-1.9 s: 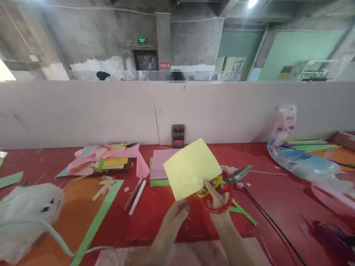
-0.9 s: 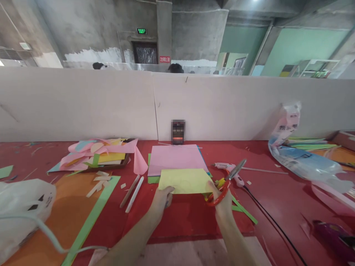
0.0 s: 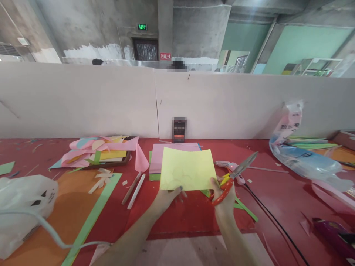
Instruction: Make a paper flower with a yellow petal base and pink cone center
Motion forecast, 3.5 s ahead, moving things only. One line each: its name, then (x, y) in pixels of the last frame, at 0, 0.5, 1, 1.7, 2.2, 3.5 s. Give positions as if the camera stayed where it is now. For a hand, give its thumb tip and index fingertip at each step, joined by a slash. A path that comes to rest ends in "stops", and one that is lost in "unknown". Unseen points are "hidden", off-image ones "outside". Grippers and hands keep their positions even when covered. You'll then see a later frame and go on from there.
yellow paper sheets: (187, 170) (171, 155) (166, 140) (162, 136) (194, 146) (183, 139)
red and yellow scissors: (230, 180) (227, 180) (196, 190) (196, 188) (200, 186) (195, 190)
left hand: (182, 185)/(184, 193) (171, 172)/(174, 175) (165, 163)/(171, 167) (158, 156)/(162, 159) (184, 162)/(189, 167) (175, 159)/(180, 160)
right hand: (211, 177)/(218, 180) (208, 176)/(210, 186) (185, 192)/(195, 193) (185, 190)/(191, 194) (188, 188)/(193, 193) (189, 188)/(191, 199)

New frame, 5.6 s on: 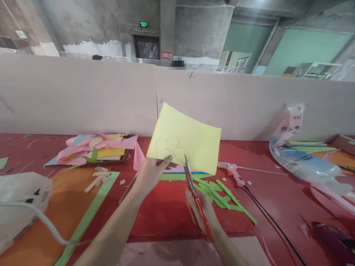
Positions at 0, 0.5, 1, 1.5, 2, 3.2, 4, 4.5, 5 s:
yellow paper sheets: (186, 140) (187, 143) (188, 145) (189, 148) (190, 148) (169, 146) (186, 146) (182, 149) (184, 155)
red and yellow scissors: hidden (190, 193) (189, 193) (188, 194) (186, 194) (196, 190) (200, 188) stops
left hand: (173, 157)/(176, 160) (171, 154)/(172, 156) (168, 152)/(168, 152) (167, 152)/(167, 148) (167, 152)/(167, 150) (180, 160)/(182, 161) (187, 168)/(189, 171) (190, 170)/(192, 175) (193, 179)/(192, 174)

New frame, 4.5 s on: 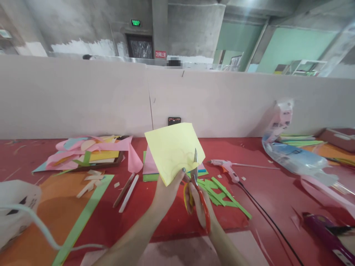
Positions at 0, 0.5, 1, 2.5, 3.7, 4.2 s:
yellow paper sheets: (175, 149) (177, 154) (177, 155) (180, 150) (184, 153) (183, 150)
left hand: (184, 170)/(186, 174) (186, 178)/(186, 174) (187, 180)/(187, 173) (170, 169)/(171, 161) (178, 168)/(183, 165) (172, 162)/(173, 157)
right hand: (189, 183)/(188, 193) (187, 185)/(186, 195) (189, 186)/(183, 188) unknown

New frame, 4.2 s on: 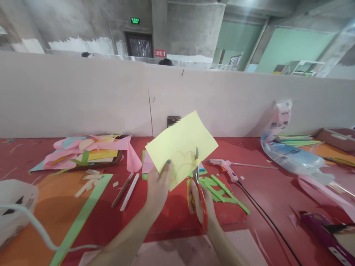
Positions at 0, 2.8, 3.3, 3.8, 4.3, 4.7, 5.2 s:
yellow paper sheets: (182, 149) (180, 144) (177, 145) (176, 144) (182, 146) stops
red and yellow scissors: (197, 186) (191, 188) stops
left hand: (171, 162)/(172, 156) (158, 149)/(160, 146) (172, 159)/(173, 159) (172, 157)/(174, 163) (174, 161)/(175, 165) (175, 162)/(177, 171) (175, 161)/(176, 167)
right hand: (192, 180)/(192, 193) (185, 184)/(188, 198) (182, 187)/(185, 198) (181, 189)/(184, 199) (185, 189)/(181, 196) (185, 186)/(182, 196) (184, 187)/(185, 198)

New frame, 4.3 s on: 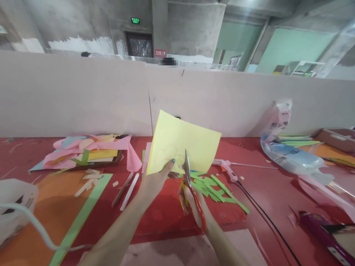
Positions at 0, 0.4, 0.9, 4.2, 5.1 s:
yellow paper sheets: (183, 146) (184, 146) (183, 147) (185, 148) (190, 151)

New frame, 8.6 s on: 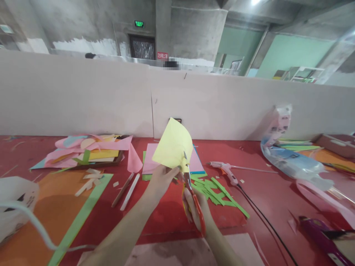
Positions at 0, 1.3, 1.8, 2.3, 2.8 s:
yellow paper sheets: (174, 146) (167, 155) (173, 146) (176, 148) (177, 153)
left hand: (181, 167)/(183, 172) (188, 171)/(186, 179) (173, 162)/(173, 162) (176, 163)/(176, 164) (182, 168)/(182, 173)

